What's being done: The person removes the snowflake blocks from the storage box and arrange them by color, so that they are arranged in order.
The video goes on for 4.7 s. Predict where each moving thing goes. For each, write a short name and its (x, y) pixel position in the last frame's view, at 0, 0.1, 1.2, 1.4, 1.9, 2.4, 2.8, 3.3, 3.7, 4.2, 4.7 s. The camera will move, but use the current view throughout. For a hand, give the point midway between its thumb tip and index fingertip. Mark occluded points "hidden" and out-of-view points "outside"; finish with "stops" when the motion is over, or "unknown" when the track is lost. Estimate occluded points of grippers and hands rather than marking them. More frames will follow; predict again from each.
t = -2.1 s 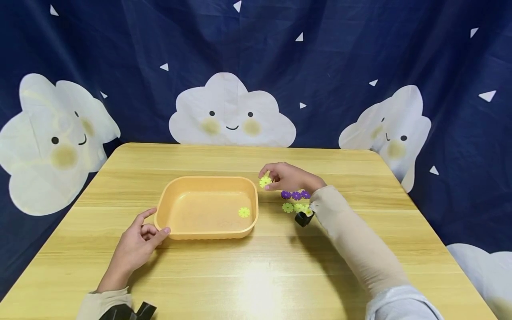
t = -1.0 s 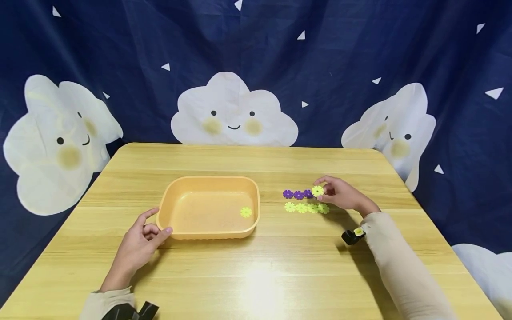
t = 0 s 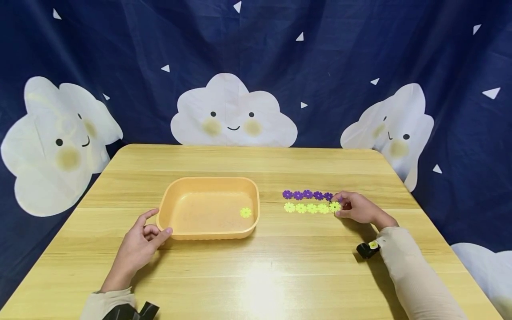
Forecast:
yellow snowflake block: (246, 212) (246, 212) (246, 212) (246, 212) (246, 212) (246, 212) (246, 212) (244, 212) (234, 212) (219, 208) (218, 208)
right hand: (333, 209) (333, 210) (333, 204) (329, 197) (302, 184) (263, 184) (240, 193) (223, 207) (216, 207) (208, 201) (214, 208)

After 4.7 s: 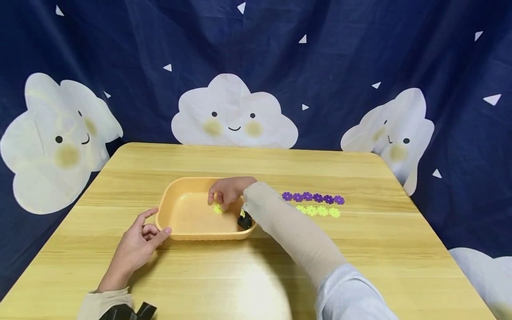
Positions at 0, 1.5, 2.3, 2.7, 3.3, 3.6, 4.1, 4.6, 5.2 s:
yellow snowflake block: (218, 208) (219, 208) (222, 194) (231, 188) (260, 180) (275, 179) (297, 184) (323, 196) (341, 203)
right hand: (214, 209) (220, 210) (217, 200) (226, 193) (255, 183) (270, 183) (295, 186) (320, 198) (339, 204)

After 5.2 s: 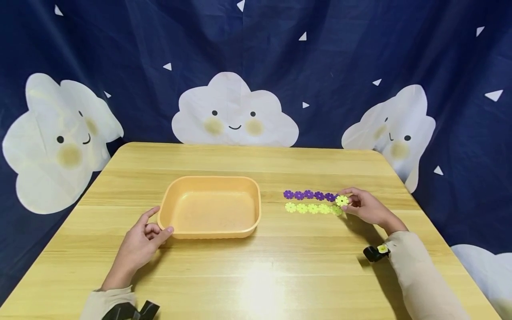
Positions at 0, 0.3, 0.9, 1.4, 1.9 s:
yellow snowflake block: (342, 201) (349, 204) (350, 210) stops
right hand: (340, 202) (348, 205) (347, 212) stops

